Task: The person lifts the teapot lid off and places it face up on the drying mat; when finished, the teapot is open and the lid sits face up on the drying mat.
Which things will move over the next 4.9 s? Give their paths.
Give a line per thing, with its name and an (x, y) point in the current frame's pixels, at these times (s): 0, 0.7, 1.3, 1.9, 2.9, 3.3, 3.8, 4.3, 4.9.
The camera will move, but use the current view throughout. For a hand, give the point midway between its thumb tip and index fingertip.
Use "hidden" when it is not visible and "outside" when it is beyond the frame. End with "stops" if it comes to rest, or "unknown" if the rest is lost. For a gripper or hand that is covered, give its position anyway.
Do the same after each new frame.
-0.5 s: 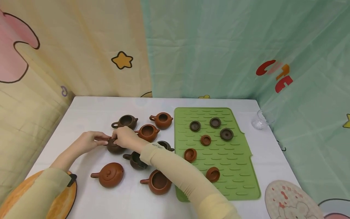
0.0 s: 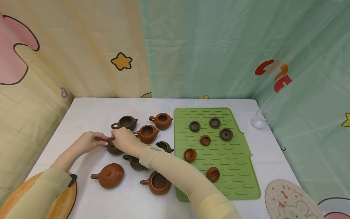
dark brown teapot lid: (113, 142) (142, 133) (208, 139) (225, 152) (224, 156) stops
left hand: (106, 144) (106, 144) (106, 143) (106, 143) (107, 142) (100, 143) (102, 170) (99, 175) (97, 176)
right hand: (111, 140) (142, 131) (208, 135) (224, 148) (225, 150) (202, 139) (140, 153) (105, 177) (103, 175)

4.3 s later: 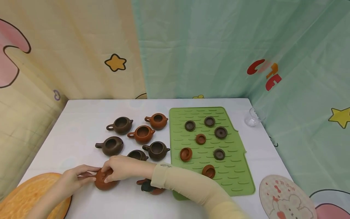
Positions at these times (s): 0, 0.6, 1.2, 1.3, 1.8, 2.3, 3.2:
red-brown teapot lid: (107, 175) (102, 177) (101, 174) (104, 171) (172, 149) (226, 149) (233, 171)
right hand: (101, 178) (99, 177) (99, 174) (104, 171) (172, 148) (226, 148) (232, 167)

